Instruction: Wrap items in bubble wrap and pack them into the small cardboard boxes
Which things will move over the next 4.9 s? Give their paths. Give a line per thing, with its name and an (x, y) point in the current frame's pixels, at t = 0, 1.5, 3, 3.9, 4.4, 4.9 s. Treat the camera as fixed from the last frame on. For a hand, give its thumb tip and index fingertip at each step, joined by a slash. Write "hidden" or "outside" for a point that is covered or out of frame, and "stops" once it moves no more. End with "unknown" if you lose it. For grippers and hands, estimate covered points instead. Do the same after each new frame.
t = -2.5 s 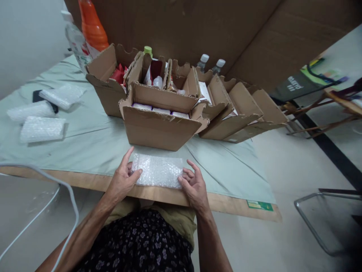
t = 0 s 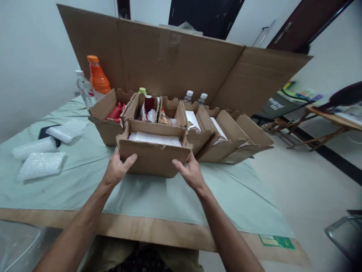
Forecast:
long bubble wrap sheet: (155, 139) (155, 139) (155, 139) (38, 152) (65, 118) (88, 104)
small cardboard box with purple-white cartons: (154, 151) (128, 168) (128, 167) (22, 158) (58, 124) (83, 112)
folded bubble wrap piece: (42, 165) (33, 163) (29, 168) (26, 168) stops
rolled bubble wrap piece: (34, 147) (34, 147) (38, 158) (33, 151) (30, 146) (30, 146)
folded bubble wrap piece: (68, 130) (68, 130) (34, 147) (6, 163) stops
left hand: (137, 153)/(130, 143) (59, 142)/(60, 134) (42, 163)/(42, 150) (67, 191)/(18, 188) (79, 150)/(43, 140) (94, 135)/(84, 126)
right hand: (174, 160)/(179, 146) (159, 168)/(157, 167) (154, 169)/(155, 168) (78, 139)/(81, 126) (96, 155)/(96, 149) (99, 157)/(96, 150)

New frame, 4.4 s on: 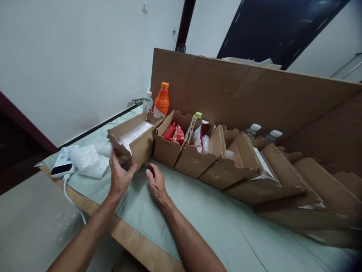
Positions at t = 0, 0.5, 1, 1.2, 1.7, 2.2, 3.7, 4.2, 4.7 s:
long bubble wrap sheet: (136, 134) (152, 123) stops
small cardboard box with purple-white cartons: (135, 141) (150, 133) stops
wide bubble wrap sheet: hidden hidden hidden hidden hidden hidden outside outside (246, 239)
left hand: (135, 162)/(114, 147) (148, 150)/(140, 139) (143, 192)/(145, 184) (147, 188)/(150, 180) (164, 189)/(165, 183) (246, 240)/(247, 233) (229, 234)/(233, 228) (231, 232)/(232, 227) (278, 260)/(244, 222)
right hand: (146, 170)/(145, 163) (147, 173)/(145, 165) (147, 174)/(142, 172) (146, 175)/(141, 173) (143, 248)/(141, 237) (140, 263)/(147, 255) outside outside outside

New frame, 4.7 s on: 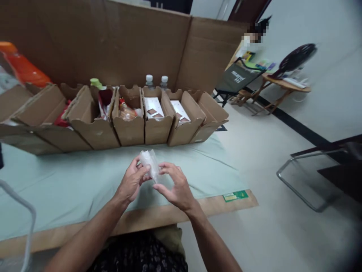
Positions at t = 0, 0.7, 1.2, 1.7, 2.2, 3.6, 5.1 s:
wide bubble wrap sheet: (149, 164) (121, 178) (131, 194) (124, 197) stops
small bubble wrap piece: hidden hidden hidden hidden hidden (119, 189) (110, 187)
left hand: (152, 165)/(147, 154) (123, 183)/(123, 157) (115, 184)/(116, 184) (122, 191)/(131, 184) (123, 191)/(130, 182) (114, 192)/(122, 186) (123, 189)/(128, 180)
right hand: (156, 181)/(160, 172) (131, 178)/(126, 180) (172, 176)/(169, 177) (180, 124)/(180, 127) (174, 115)/(177, 111) unknown

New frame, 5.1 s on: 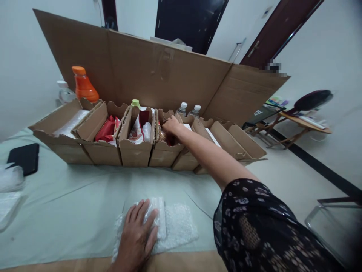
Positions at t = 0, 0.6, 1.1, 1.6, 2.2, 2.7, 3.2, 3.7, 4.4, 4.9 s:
small bubble wrap piece: (171, 134) (173, 218) (177, 215) (177, 215) (177, 215) hidden hidden hidden hidden hidden
small bubble wrap piece: (147, 131) (147, 131) (147, 131) (160, 142) (192, 167) (176, 226) (175, 218) stops
small bubble wrap piece: hidden hidden hidden hidden hidden hidden hidden (110, 135) (148, 219) (143, 217)
left hand: (151, 223)/(158, 212) (155, 233)/(156, 212) (138, 230)/(130, 211) (135, 222)/(138, 209) (129, 235)/(123, 219) (143, 226)/(145, 210) (136, 226)/(138, 209) (132, 221)/(135, 210) (145, 231)/(149, 217) (150, 229)/(151, 213)
right hand: (166, 128)/(165, 129) (185, 230)/(185, 229) (147, 128)/(146, 127) unknown

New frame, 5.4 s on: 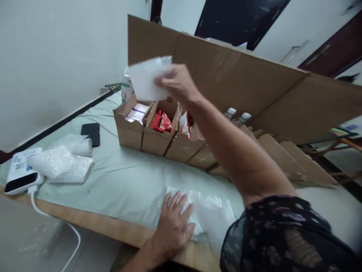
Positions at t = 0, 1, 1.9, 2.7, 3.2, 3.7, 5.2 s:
long bubble wrap sheet: (149, 79) (194, 216) (168, 193) (81, 141) (88, 145) (83, 133) (185, 220)
left hand: (190, 221)/(193, 205) (174, 212)/(158, 186) (159, 200)/(144, 172) (78, 150)/(43, 136) (74, 142)/(55, 129) (71, 114)/(64, 104) (169, 209)/(159, 189)
right hand: (154, 76)/(152, 85) (231, 224)/(231, 227) (190, 199)/(191, 182) (98, 148)/(99, 136) (120, 163)/(119, 150) (129, 168)/(125, 160) (217, 211)/(207, 208)

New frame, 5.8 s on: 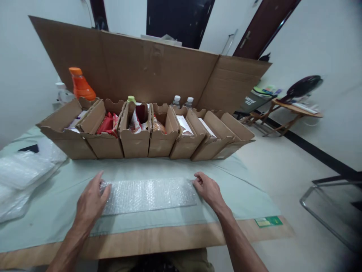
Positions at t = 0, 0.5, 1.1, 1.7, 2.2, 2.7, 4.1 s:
left hand: (107, 183)/(101, 173) (149, 207)/(153, 198) (150, 212)/(154, 200) (149, 209)/(154, 199) (149, 210)/(154, 199) (149, 209)/(153, 199) (106, 204)/(102, 194)
right hand: (193, 181)/(192, 179) (237, 169)/(239, 159) (229, 152)/(229, 146) (220, 155)/(219, 149) (218, 155)/(219, 152) (216, 155)/(217, 151) (188, 187)/(186, 178)

